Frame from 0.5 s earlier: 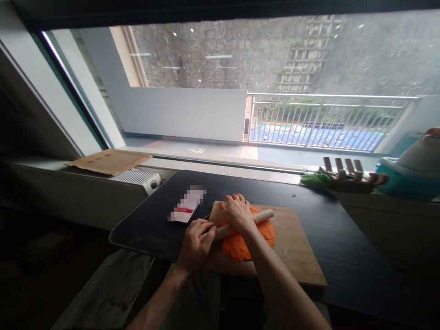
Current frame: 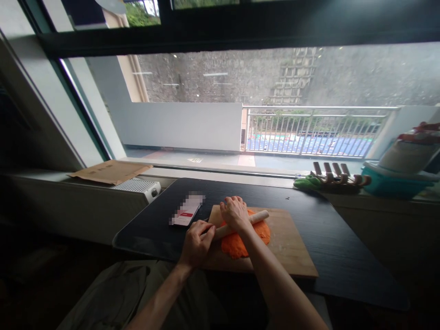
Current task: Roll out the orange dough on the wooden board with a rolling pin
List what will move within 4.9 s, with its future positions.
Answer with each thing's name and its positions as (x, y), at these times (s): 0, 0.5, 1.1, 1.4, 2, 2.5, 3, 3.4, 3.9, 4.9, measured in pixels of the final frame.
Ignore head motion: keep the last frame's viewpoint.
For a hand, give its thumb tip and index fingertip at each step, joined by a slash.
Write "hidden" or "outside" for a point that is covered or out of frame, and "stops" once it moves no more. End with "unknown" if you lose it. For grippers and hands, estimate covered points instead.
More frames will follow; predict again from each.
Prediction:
wooden rolling pin: (237, 226) (237, 225) (239, 224) (239, 225) (237, 231) (242, 222) (242, 235) (243, 220) (243, 224) (243, 219)
left hand: (215, 227)/(217, 230) (214, 227)/(217, 230) (215, 227)/(217, 230) (215, 227)/(218, 227) (212, 227)/(219, 226) (229, 204)/(230, 206) (233, 219)/(230, 210) (233, 201)/(230, 201) (232, 207)/(230, 206) (231, 203)/(229, 205)
right hand: (222, 202)/(224, 204) (223, 202)/(225, 203) (226, 203)/(227, 202) (224, 204)/(226, 203) (240, 210)/(239, 203) (243, 205)/(245, 198) (248, 221)/(249, 213) (254, 204)/(256, 200) (253, 211)/(254, 205) (249, 205)/(250, 201)

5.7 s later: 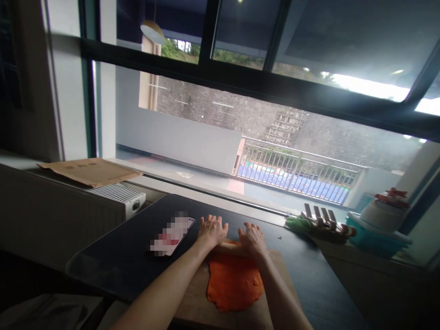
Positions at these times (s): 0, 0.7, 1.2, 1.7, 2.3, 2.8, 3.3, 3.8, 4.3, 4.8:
wooden rolling pin: (232, 247) (235, 273) (237, 252) (235, 258) (237, 266) (241, 256) (240, 265) (236, 249) (230, 251) (226, 255)
left hand: (228, 224)/(222, 224) (229, 265)/(227, 248) (234, 231)/(228, 226) (227, 246)/(223, 237) (230, 249)/(231, 238) (234, 243)/(230, 234) (236, 242)/(232, 234) (223, 250)/(220, 239) (216, 257)/(219, 245) (211, 263)/(217, 252)
right hand: (241, 229)/(244, 225) (247, 274)/(250, 258) (247, 236)/(247, 238) (248, 255)/(248, 255) (252, 271)/(254, 257) (252, 255)/(255, 257) (252, 252)/(253, 251) (235, 235)/(237, 235) (223, 236)/(222, 231) (223, 238)/(223, 231)

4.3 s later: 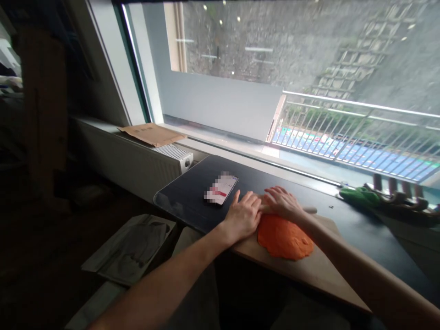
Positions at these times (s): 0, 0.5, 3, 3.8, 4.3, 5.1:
wooden rolling pin: (274, 207) (269, 210) (289, 223) (279, 224) (288, 210) (289, 209)
left hand: (262, 210)/(263, 200) (257, 214)/(262, 206) (284, 205)/(282, 200) (281, 209)/(280, 202) (295, 190)/(288, 189) (295, 187)/(288, 188)

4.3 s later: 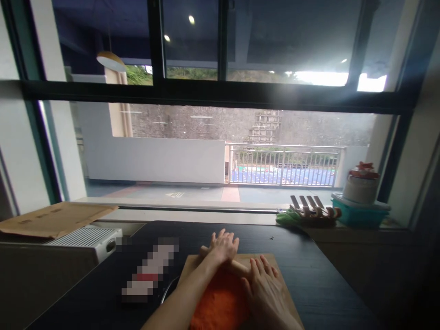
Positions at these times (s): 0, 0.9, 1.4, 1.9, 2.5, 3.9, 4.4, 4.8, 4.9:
wooden rolling pin: (236, 265) (238, 263) (227, 277) (237, 260) (224, 279) (226, 306) (221, 282) (228, 311) (229, 314)
left hand: (238, 238)/(235, 238) (239, 234)/(236, 237) (222, 259)/(223, 253) (234, 235)/(230, 237) (210, 278)/(214, 264) unknown
right hand: (247, 280)/(249, 263) (249, 260)/(251, 258) (234, 289)/(238, 269) (246, 250)/(248, 248) (228, 265)/(228, 266) (238, 276)/(236, 265) (219, 252)/(225, 240) (241, 282)/(242, 262) (242, 286)/(245, 264)

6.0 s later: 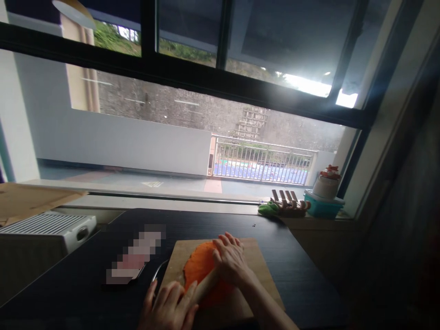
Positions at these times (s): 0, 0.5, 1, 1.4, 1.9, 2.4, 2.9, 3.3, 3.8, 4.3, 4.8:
wooden rolling pin: (210, 280) (206, 281) (209, 283) (206, 283) (207, 286) (212, 294) (206, 259) (206, 266) (206, 277) (207, 260) (205, 272)
right hand: (214, 250)/(212, 242) (206, 244)/(208, 239) (210, 245)/(211, 236) (204, 245)/(205, 238) (209, 249)/(211, 240) (218, 254)/(217, 243) (217, 238)/(216, 231) (214, 251)/(218, 243) (212, 273)/(217, 257) (213, 244)/(215, 244) (212, 264)/(217, 251)

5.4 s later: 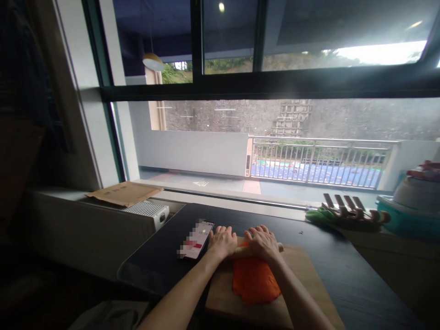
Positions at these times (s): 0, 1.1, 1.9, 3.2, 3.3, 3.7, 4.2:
wooden rolling pin: (246, 250) (247, 246) (247, 242) (250, 243) (250, 247) (254, 258) (256, 242)
left hand: (234, 233)/(232, 233) (237, 231)/(234, 231) (236, 221)/(232, 221) (240, 223)/(235, 224) (241, 229)/(237, 228) (245, 245)/(242, 237) (258, 221)/(253, 220)
right hand: (247, 232)/(248, 234) (244, 227)/(246, 228) (243, 219)/(245, 221) (248, 221)/(251, 224) (250, 229)/(252, 229) (264, 241)/(260, 232) (274, 231)/(271, 223)

